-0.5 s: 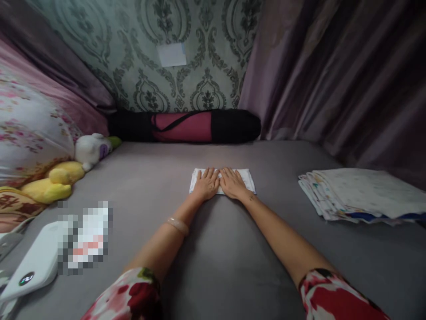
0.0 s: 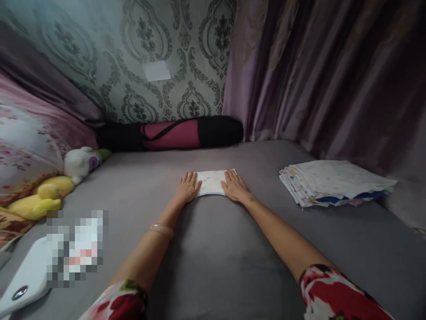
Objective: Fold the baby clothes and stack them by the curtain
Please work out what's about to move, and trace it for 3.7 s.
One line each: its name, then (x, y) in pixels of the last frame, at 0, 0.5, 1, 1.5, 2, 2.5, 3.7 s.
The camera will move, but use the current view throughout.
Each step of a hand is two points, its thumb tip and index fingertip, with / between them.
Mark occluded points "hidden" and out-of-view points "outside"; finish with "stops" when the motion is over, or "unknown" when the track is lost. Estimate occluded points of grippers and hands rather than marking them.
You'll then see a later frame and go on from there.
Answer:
folded white baby garment: (213, 182) (211, 182) (208, 183) (245, 172) (336, 166) (341, 171) (329, 176)
left hand: (200, 182)/(196, 174) (186, 181)/(182, 182) (190, 184)/(185, 186) (236, 160)/(230, 162) (318, 158)/(310, 160) unknown
right hand: (222, 182)/(226, 173) (238, 176)/(238, 179) (233, 184)/(235, 182) (279, 173)/(278, 175) (384, 163)/(379, 162) (399, 161)/(396, 159) (338, 158)/(337, 163)

